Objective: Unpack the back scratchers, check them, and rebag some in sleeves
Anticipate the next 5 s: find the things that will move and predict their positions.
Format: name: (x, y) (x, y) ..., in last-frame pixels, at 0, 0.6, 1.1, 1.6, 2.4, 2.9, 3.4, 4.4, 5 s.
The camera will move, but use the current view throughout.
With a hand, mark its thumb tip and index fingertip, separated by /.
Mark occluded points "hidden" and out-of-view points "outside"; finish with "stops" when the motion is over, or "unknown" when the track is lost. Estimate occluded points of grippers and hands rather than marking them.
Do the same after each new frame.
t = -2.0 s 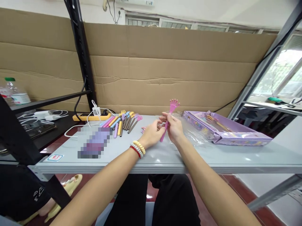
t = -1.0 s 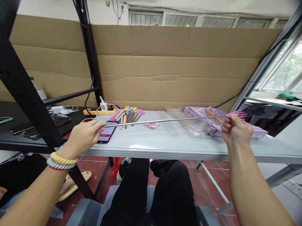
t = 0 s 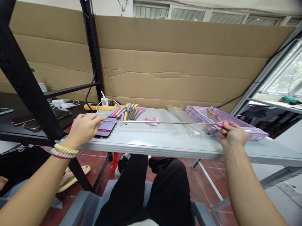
pink telescopic back scratcher: (158, 122) (148, 130) (153, 127) (139, 128) (181, 116) (170, 117) (166, 122) (167, 123) (157, 119)
clear plastic sleeve: hidden hidden hidden hidden hidden hidden (147, 103) (134, 96) (121, 99)
left hand: (102, 121)/(105, 121) (142, 131)/(141, 132) (103, 131)/(103, 131) (119, 130)/(118, 131) (154, 110)/(153, 104) (152, 117)/(153, 117) (152, 106)/(146, 106) (149, 108)/(148, 107) (137, 102)/(137, 104)
right hand: (220, 121)/(226, 123) (154, 125)/(153, 129) (215, 121)/(217, 122) (175, 134)/(180, 125) (182, 103)/(182, 111) (164, 125)/(169, 125) (157, 129)/(167, 125) (161, 121)/(164, 119) (159, 125)/(161, 123)

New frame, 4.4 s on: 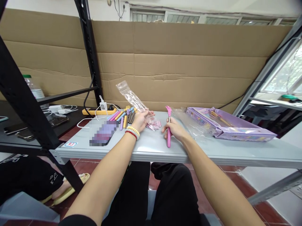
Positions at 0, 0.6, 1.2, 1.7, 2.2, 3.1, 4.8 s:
pink telescopic back scratcher: (169, 126) (159, 122) (154, 118) (151, 116) (148, 112) (155, 108) (142, 105)
clear plastic sleeve: (133, 99) (120, 103) (126, 100) (129, 102) (140, 107) (153, 102) (141, 101)
left hand: (149, 111)/(149, 110) (137, 105)/(137, 107) (146, 107)/(145, 109) (145, 106)/(145, 107) (152, 111)/(152, 113) (164, 119)/(163, 122) (147, 118)/(147, 114)
right hand: (162, 124)/(165, 122) (161, 129)/(163, 126) (161, 124)/(161, 123) (159, 125)/(163, 125) (159, 126)/(160, 125) (158, 126)/(162, 128) (159, 119)/(159, 120)

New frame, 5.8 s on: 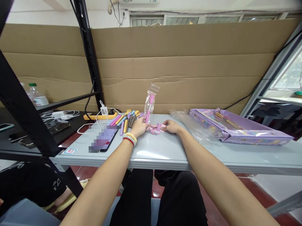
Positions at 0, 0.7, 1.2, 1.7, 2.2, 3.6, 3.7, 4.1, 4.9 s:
pink telescopic back scratcher: (150, 109) (152, 112) (149, 117) (146, 135) (152, 141) (152, 143) (154, 142) (155, 143) (161, 135)
clear plastic sleeve: (151, 104) (153, 109) (150, 114) (147, 133) (153, 138) (156, 141) (156, 141) (157, 141) (163, 133)
small pink label card: (161, 127) (164, 128) (169, 120) (166, 118) (168, 117) (178, 130) (178, 131) (177, 128) (173, 114)
left hand: (149, 125)/(149, 121) (146, 127)/(148, 122) (147, 132)/(148, 130) (144, 152)/(145, 147) (143, 159)/(146, 160) (143, 154)/(146, 150) (144, 155)/(147, 151) (150, 153)/(151, 151) (162, 146)/(160, 143)
right hand: (161, 129)/(163, 127) (162, 125)/(165, 123) (166, 119)/(169, 118) (164, 119)/(164, 118) (167, 119)/(172, 121) (178, 126)/(178, 127) (177, 127)/(178, 127) (179, 126)/(179, 124) (183, 125)/(183, 128)

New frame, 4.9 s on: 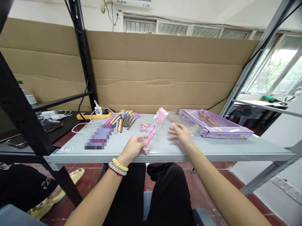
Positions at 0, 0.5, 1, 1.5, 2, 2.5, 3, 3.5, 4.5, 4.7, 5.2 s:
pink telescopic back scratcher: (152, 132) (157, 122) (154, 126) (166, 127) (208, 120) hidden hidden hidden hidden hidden hidden
clear plastic sleeve: (154, 130) (155, 115) (151, 122) (160, 123) (206, 118) hidden hidden hidden hidden hidden hidden
small pink label card: (162, 113) (152, 92) (142, 107) (141, 113) hidden hidden hidden hidden hidden hidden hidden
left hand: (153, 141)/(152, 138) (163, 136)/(161, 134) (163, 139)/(163, 143) (170, 139)/(169, 136) (144, 125)/(143, 126) (146, 125)/(146, 127) (140, 125)/(140, 124) (130, 123)/(126, 122) (143, 117)/(143, 120) (133, 118)/(132, 118) (127, 123)/(120, 120)
right hand: (171, 123)/(172, 126) (163, 138)/(164, 137) (156, 146)/(166, 147) (179, 137)/(185, 143) (208, 121)/(213, 123) (201, 111)/(204, 118) (150, 118)/(151, 120) (153, 121)/(153, 125) (158, 110)/(158, 114) (166, 107)/(165, 115) (159, 110)/(159, 116)

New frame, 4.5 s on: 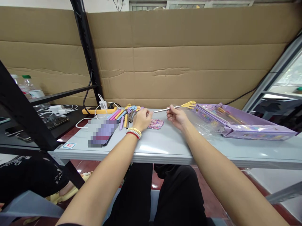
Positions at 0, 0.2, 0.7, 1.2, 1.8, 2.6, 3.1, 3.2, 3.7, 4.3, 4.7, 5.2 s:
yellow-claw telescopic back scratcher: (176, 107) (182, 109) (174, 109) (176, 109) (178, 107) (175, 113) (174, 116) (175, 116) (177, 119) (170, 112) (180, 116) (184, 115)
yellow handle grip: hidden hidden (119, 115) (147, 114) (155, 117) (159, 118) (162, 120) (162, 120) (163, 122) (167, 124) (187, 129) (178, 134)
left hand: (151, 112)/(150, 115) (139, 114)/(138, 113) (133, 118)/(126, 115) (148, 116)/(149, 114) (155, 118)/(157, 119) (160, 118)/(159, 121) (164, 120)/(156, 127) (163, 120)/(155, 127) (167, 121)/(157, 127) (145, 111)/(145, 115) (147, 119)/(148, 120) (169, 121)/(169, 127)
right hand: (169, 104)/(168, 108) (178, 101)/(177, 110) (169, 104)/(169, 111) (168, 104)/(169, 109) (172, 104)/(175, 106) (184, 98)/(182, 110) (182, 102)/(182, 116) (183, 103)/(183, 115) (191, 101)/(185, 115) (165, 105)/(164, 113) (174, 115)/(176, 119) (180, 115)/(176, 120)

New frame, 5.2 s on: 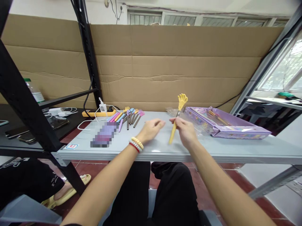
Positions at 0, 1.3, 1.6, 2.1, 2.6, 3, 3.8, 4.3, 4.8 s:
yellow-claw telescopic back scratcher: (177, 117) (156, 132) (161, 138) (170, 132) (159, 135) (163, 129) (153, 138) (195, 131) hidden
yellow handle grip: (173, 133) hidden hidden hidden hidden hidden (123, 155) (181, 145) hidden
left hand: (165, 122)/(164, 127) (151, 137)/(148, 137) (144, 145)/(139, 148) (120, 142)/(117, 140) (142, 145)/(136, 148) (97, 143)/(97, 142) (152, 141)/(147, 144) (162, 146)/(154, 130) (141, 138)/(139, 136)
right hand: (174, 117)/(171, 121) (163, 123)/(156, 128) (183, 125)/(181, 130) (224, 115)/(224, 123) (181, 117)/(177, 127) (232, 110)/(230, 113) (177, 123)/(163, 127) (192, 117)/(185, 129) unknown

